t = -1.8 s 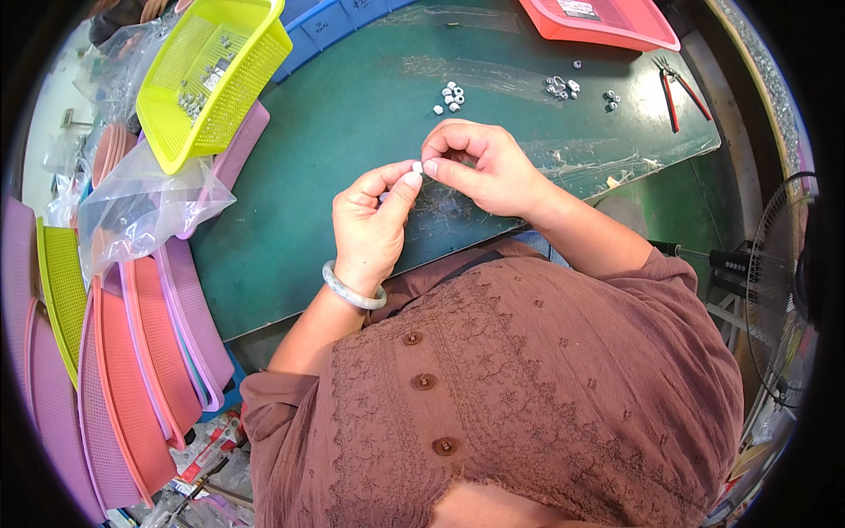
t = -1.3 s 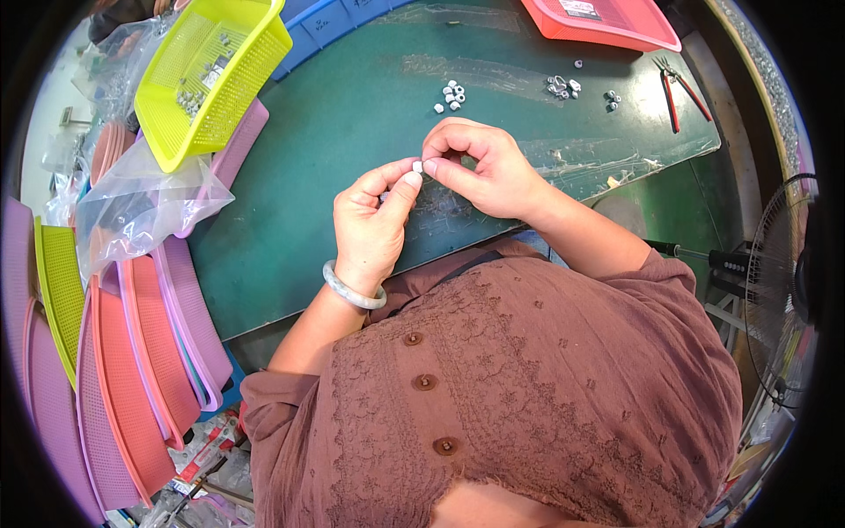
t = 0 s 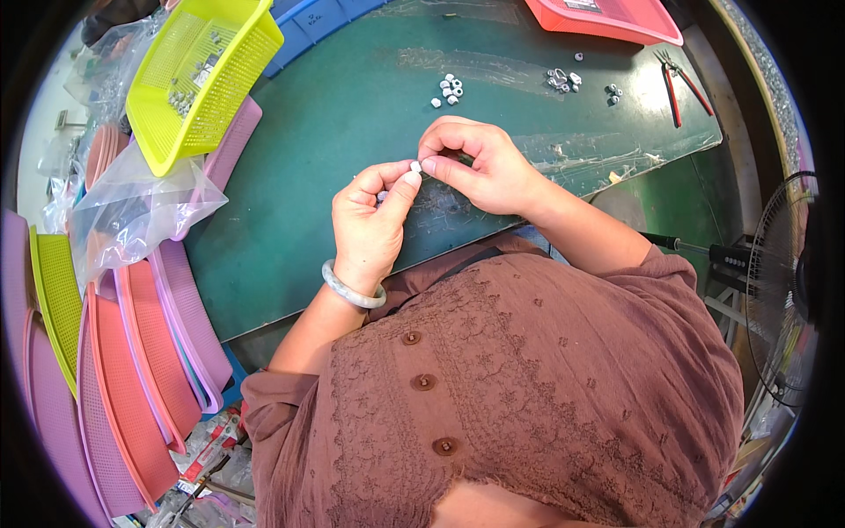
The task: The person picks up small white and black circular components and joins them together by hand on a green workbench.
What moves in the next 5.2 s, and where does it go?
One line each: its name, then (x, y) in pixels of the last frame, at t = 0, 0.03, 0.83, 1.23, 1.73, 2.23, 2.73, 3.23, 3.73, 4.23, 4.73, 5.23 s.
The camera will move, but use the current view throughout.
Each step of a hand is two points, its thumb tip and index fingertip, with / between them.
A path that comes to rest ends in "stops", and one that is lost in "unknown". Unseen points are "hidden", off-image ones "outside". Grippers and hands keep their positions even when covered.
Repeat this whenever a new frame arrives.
left hand: (415, 178)/(416, 168) (415, 178)/(416, 168) (415, 179)/(416, 171) (416, 179)/(416, 171) (417, 181)/(417, 172) (419, 187)/(417, 181) (418, 190)/(421, 184) (420, 192)/(418, 176) (422, 194)/(418, 172) (422, 193)/(416, 169) (390, 177)/(410, 167) (380, 176)/(399, 169)
right hand: (428, 165)/(428, 161) (428, 165)/(429, 161) (429, 166)/(429, 162) (430, 164)/(430, 162) (429, 163)/(432, 161) (429, 172)/(429, 170) (433, 174)/(431, 171) (435, 177)/(432, 173) (435, 177)/(432, 173) (434, 177)/(434, 170) outside (449, 100)/(434, 87)

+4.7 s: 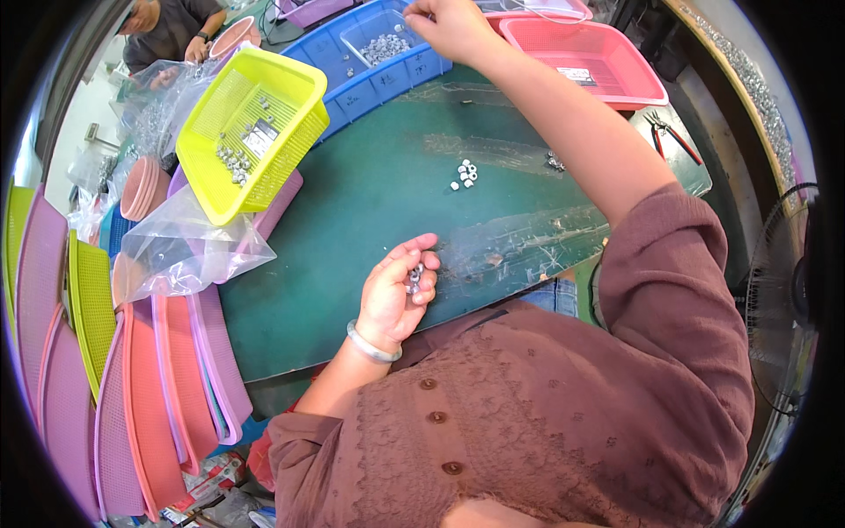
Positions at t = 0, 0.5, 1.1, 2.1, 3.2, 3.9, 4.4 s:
small white ring component: (454, 186) (453, 187) (393, 175) stops
handful of small ring components: (415, 279) (408, 279) (382, 223) hidden hidden hidden hidden
left hand: (416, 250)/(433, 241) (408, 248)/(423, 243) (385, 186)/(398, 188) (392, 177)/(402, 181) stops
right hand: (411, 24)/(409, 20) (466, 182)/(453, 170) (409, 176)/(404, 172) stops

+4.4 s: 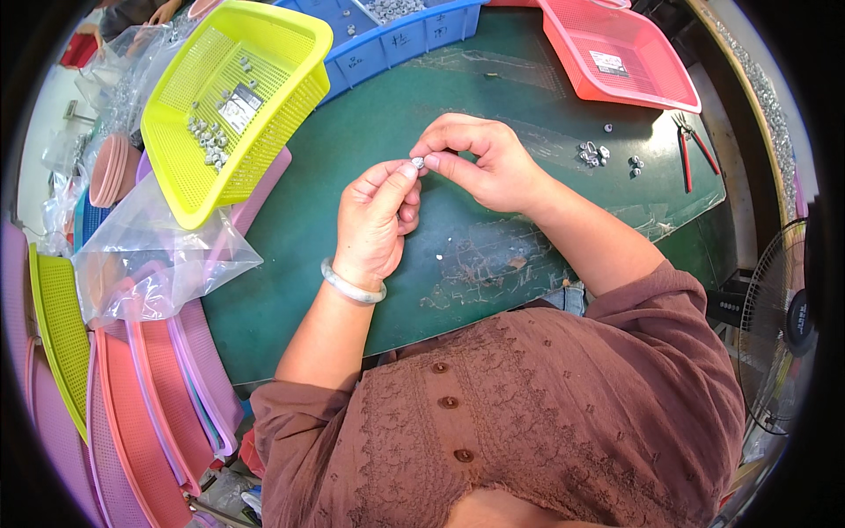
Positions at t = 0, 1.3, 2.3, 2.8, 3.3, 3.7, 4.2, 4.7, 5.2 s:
small white ring component: (417, 162) (422, 164) (418, 164) (419, 167) (418, 167) (432, 149) (440, 134) stops

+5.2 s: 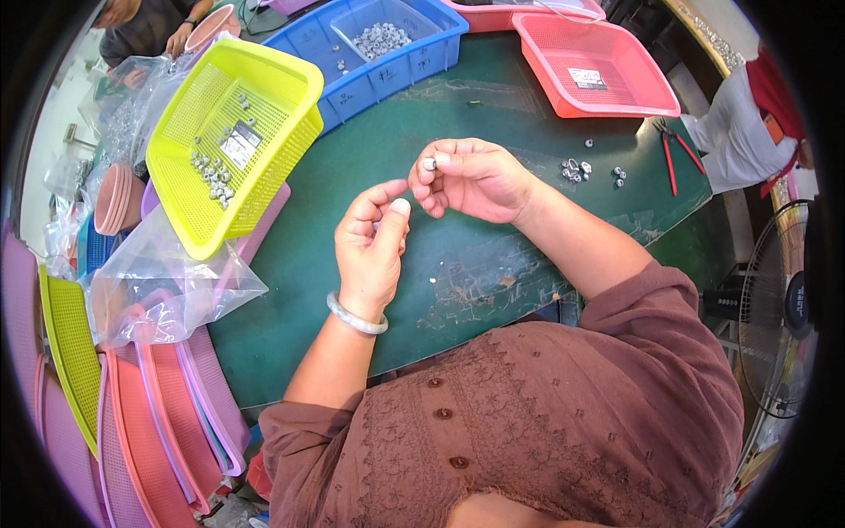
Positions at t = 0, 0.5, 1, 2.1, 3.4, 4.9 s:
small white ring component: (429, 164) (423, 179) (418, 190) hidden hidden hidden
left hand: (403, 203)/(404, 187) (417, 213)/(415, 184) (412, 209)/(410, 189) (403, 204)/(406, 202) (414, 206)/(423, 207) (416, 207)/(419, 197)
right hand: (442, 155)/(430, 173) (435, 166)/(422, 183) (427, 182)/(414, 195) (405, 29)/(411, 28) (429, 198)/(414, 195) (433, 202)/(425, 189)

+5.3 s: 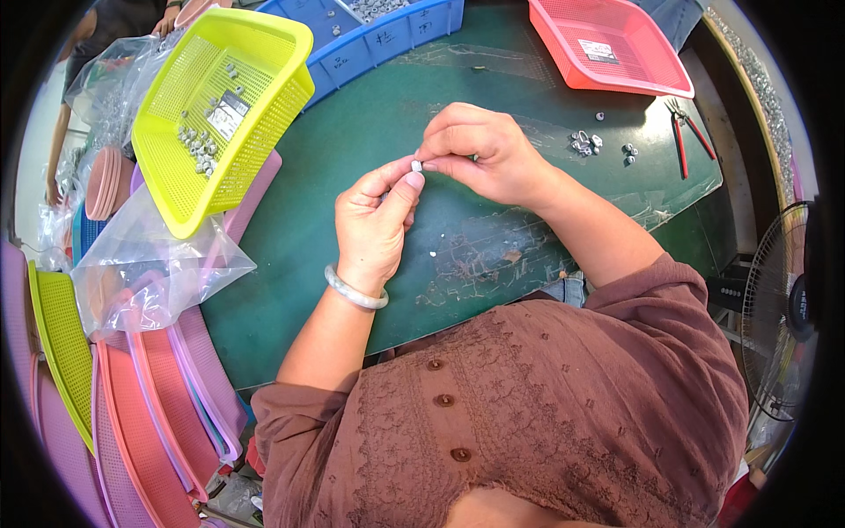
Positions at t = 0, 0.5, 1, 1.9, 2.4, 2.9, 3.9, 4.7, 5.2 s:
small white ring component: hidden hidden hidden hidden hidden hidden hidden (460, 143) (415, 169)
handful of small ring components: hidden hidden hidden (383, 197) (384, 198) (382, 199) (381, 198) (401, 217) (391, 209)
left hand: (415, 175)/(416, 160) (415, 174)/(418, 163) (415, 174)/(418, 172) (417, 176)/(415, 159) (419, 177)/(416, 160) (419, 177)/(414, 159) (414, 175)/(414, 159) (410, 175)/(426, 176) (410, 172)/(415, 175)
right hand: (433, 165)/(428, 154) (432, 163)/(429, 157) (428, 165)/(424, 161) (432, 165)/(430, 158) (434, 164)/(431, 157) (435, 167)/(432, 158) (437, 164)/(435, 157) (466, 139)/(463, 136) (429, 167)/(424, 163)

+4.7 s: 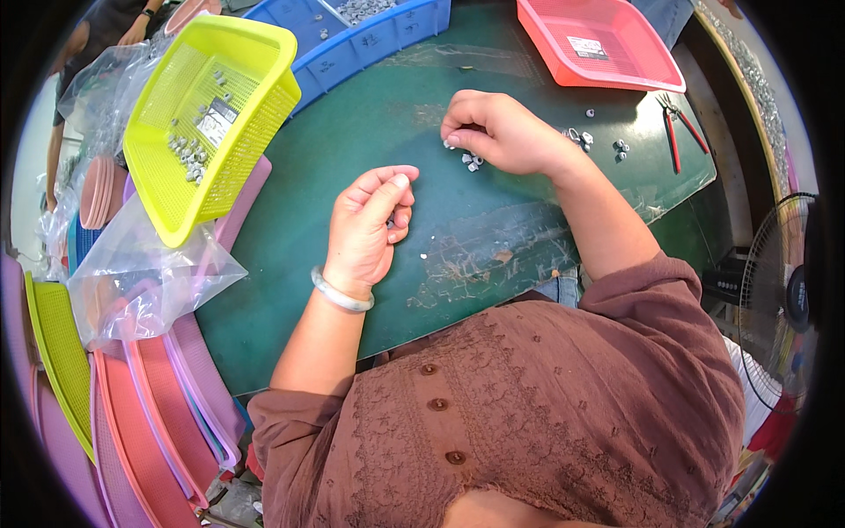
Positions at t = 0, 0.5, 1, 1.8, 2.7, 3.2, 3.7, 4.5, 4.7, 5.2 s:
small white ring component: (449, 144) (403, 171) stops
handful of small ring components: (391, 220) (380, 212) (370, 203) stops
left hand: (399, 178)/(415, 178) (398, 174)/(403, 177) (398, 181)/(396, 181) (396, 181)/(396, 181) (393, 176)/(397, 176) (393, 176)/(398, 179) (392, 175)/(398, 181) (396, 180)/(396, 173) stops
right hand: (454, 140)/(452, 137) (417, 169)/(412, 165) (418, 183)/(410, 171) (415, 176)/(410, 168) (416, 176)/(411, 166) stops

